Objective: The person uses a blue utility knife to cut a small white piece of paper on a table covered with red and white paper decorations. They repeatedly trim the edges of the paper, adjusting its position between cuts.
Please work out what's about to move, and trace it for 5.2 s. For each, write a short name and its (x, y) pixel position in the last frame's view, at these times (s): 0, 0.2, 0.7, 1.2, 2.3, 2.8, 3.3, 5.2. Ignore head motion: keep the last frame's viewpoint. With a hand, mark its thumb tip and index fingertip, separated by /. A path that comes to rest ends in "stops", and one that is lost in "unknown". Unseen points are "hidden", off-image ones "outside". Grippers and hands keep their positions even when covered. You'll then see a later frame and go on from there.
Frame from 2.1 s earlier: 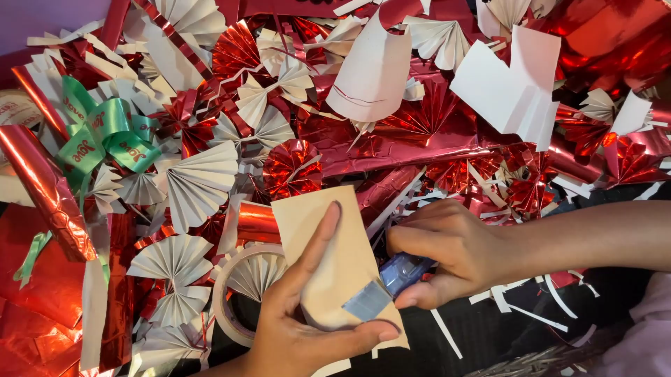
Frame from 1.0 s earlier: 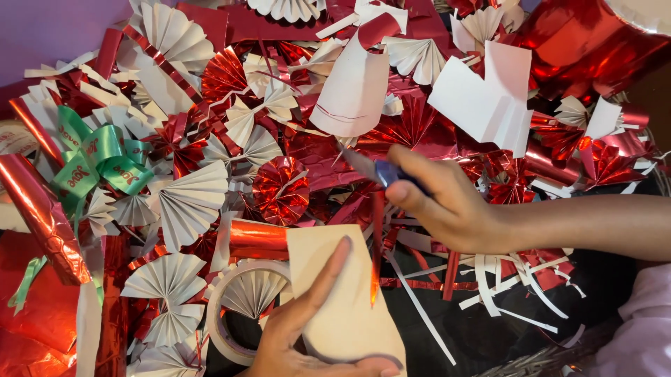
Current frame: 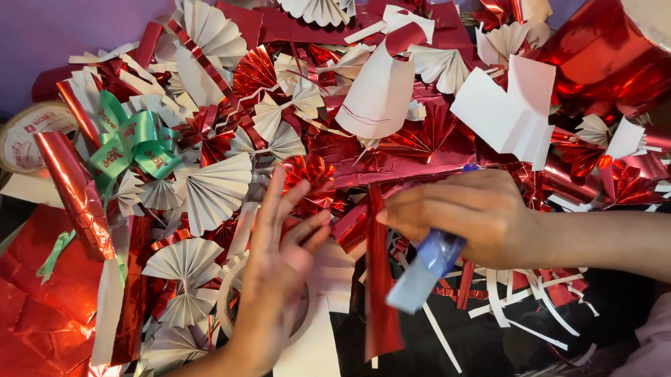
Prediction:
blue utility knife: (438, 251) (474, 269) (476, 239) (410, 251) (404, 286) (412, 245) (428, 247) (408, 317)
white paper piece with red foil back: (381, 272) (392, 253) (358, 255) (324, 245) (343, 274) (357, 296) (341, 272) outside
left hand: (297, 255)/(278, 176) (376, 321)/(352, 230) (343, 264)/(350, 245) (340, 264)/(315, 189) (384, 327)/(331, 214) (401, 361)/(349, 237) (382, 326)/(330, 221) outside
right hand: (393, 233)/(390, 219) (404, 246)/(399, 234) (404, 245)/(399, 232) (420, 284)/(407, 250) (415, 324)/(407, 268) (418, 274)/(408, 240) (450, 269)/(420, 259) (407, 335)/(371, 337)

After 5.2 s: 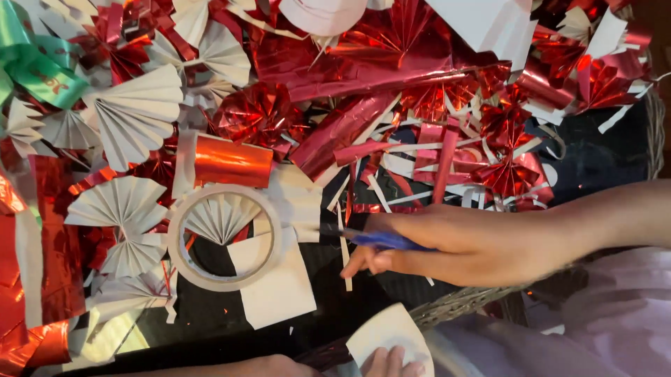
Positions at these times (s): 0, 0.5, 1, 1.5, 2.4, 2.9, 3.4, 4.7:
blue utility knife: (386, 241) (472, 137) (421, 255) (400, 261) hidden hidden hidden (562, 300)
white paper piece with red foil back: (390, 340) (380, 304) (380, 288) (379, 283) (381, 279) (383, 279) (384, 279) (393, 276)
left hand: (402, 357)/(398, 372) (404, 371)/(408, 306) outside/(419, 295) (402, 361)/(391, 278) outside/(382, 271) outside/(376, 272) outside/(374, 273) (403, 327)/(374, 275)
right hand: (385, 259)/(347, 266) (453, 148)/(426, 140) (444, 288)/(419, 241) (423, 291)/(399, 250) (451, 288)/(383, 244) (465, 287)/(385, 249) (490, 304)/(404, 256) (539, 343)/(525, 263)

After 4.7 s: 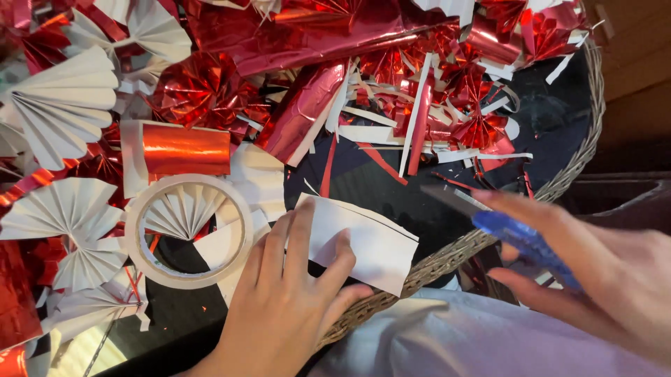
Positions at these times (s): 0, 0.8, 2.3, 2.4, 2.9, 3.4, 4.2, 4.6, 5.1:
blue utility knife: (516, 236) (391, 146) (423, 190) (431, 210) hidden hidden hidden hidden hidden
white paper piece with red foil back: (356, 241) (344, 208) (361, 214) (363, 230) stops
thin red and white paper strip: hidden (394, 210) (385, 95) stops
left hand: (374, 289)/(337, 242) (310, 207)/(323, 201) (392, 350)/(382, 222) (396, 356)/(387, 229) (397, 361)/(390, 232) (390, 366)/(385, 236) (383, 370)/(383, 238) stops
right hand: (501, 280)/(479, 206) (370, 197)/(381, 177) (431, 221)/(433, 195) (444, 236)/(430, 198) (451, 253)/(378, 201) (453, 252)/(379, 204) (453, 248)/(379, 211) (460, 256)/(386, 212) (473, 268)/(402, 219)

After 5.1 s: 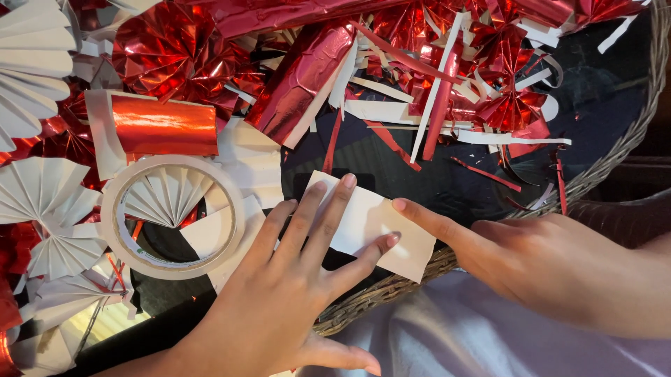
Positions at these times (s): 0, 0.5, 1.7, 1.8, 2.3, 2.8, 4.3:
blue utility knife: hidden hidden (432, 176) (410, 179) (456, 170) hidden hidden
white paper piece with red foil back: (369, 224) (369, 225) (377, 223) (380, 230) (381, 253) (363, 252) (366, 245)
left hand: (380, 372)/(395, 232) (381, 372)/(398, 233) (380, 357)/(409, 230) (385, 370)/(401, 238) (368, 310)/(404, 263) (359, 310)/(381, 265) outside/(402, 230)
right hand: (490, 265)/(414, 208) (505, 268)/(433, 220) (425, 222)/(408, 174) (410, 227)/(392, 175) (462, 194)/(423, 143) (471, 227)/(408, 192) (465, 222)/(399, 195)

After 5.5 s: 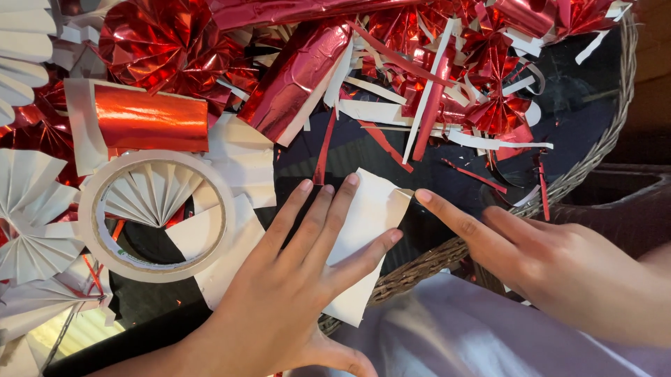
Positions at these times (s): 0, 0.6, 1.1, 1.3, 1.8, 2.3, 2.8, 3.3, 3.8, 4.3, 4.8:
blue utility knife: hidden (458, 156) (392, 144) (388, 170) (390, 189) (391, 204) (441, 173) (461, 266) (445, 289) (428, 263) (425, 279)
white paper piece with red foil back: (364, 243) (368, 246) (352, 245) (331, 264) (318, 279) (314, 274) (320, 271) (318, 321) (318, 340) (317, 361) (332, 368)
left hand: outside/(402, 229) (388, 376)/(407, 234) (338, 244)/(364, 207) (356, 254)/(335, 188) (359, 258)/(346, 223) (355, 258)/(353, 235) (343, 229)/(327, 214) (345, 259)/(339, 265) (350, 271)/(335, 282) (361, 297)/(346, 298) (371, 315)/(363, 302)
right hand: (482, 252)/(431, 209) (436, 206)/(431, 164) (373, 182)/(383, 176) (375, 223)/(379, 219) (378, 236)/(373, 229) (383, 247)/(392, 251) (456, 202)/(416, 168) (484, 322)/(432, 231) (467, 341)/(421, 256) (453, 310)/(422, 238) (442, 331)/(416, 243)

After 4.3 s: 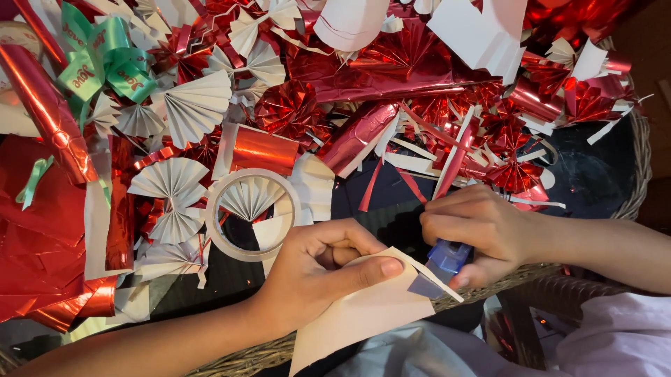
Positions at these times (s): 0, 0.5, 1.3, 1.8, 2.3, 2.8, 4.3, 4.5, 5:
blue utility knife: (446, 259) (442, 270) (442, 275) (440, 279) (437, 281) (437, 280) (477, 197) (474, 175) hidden
white paper piece with red foil back: (359, 309) (368, 320) (373, 328) (373, 329) (373, 328) (373, 333) (381, 282) (391, 245) (395, 240)
left hand: (394, 266)/(383, 271) (400, 283)/(395, 279) (404, 296)/(401, 284) (406, 297)/(401, 290) (404, 295)/(407, 284) (407, 300)/(411, 292) (396, 248)/(401, 224) (397, 251)/(402, 197) (416, 310)/(408, 235)
right hand: (459, 283)/(444, 247) (450, 299)/(438, 249) (451, 305)/(436, 254) (448, 311)/(434, 257) (447, 310)/(433, 260) (449, 308)/(433, 259) (436, 180)/(429, 173) (450, 184)/(442, 130) (462, 273)/(447, 240)

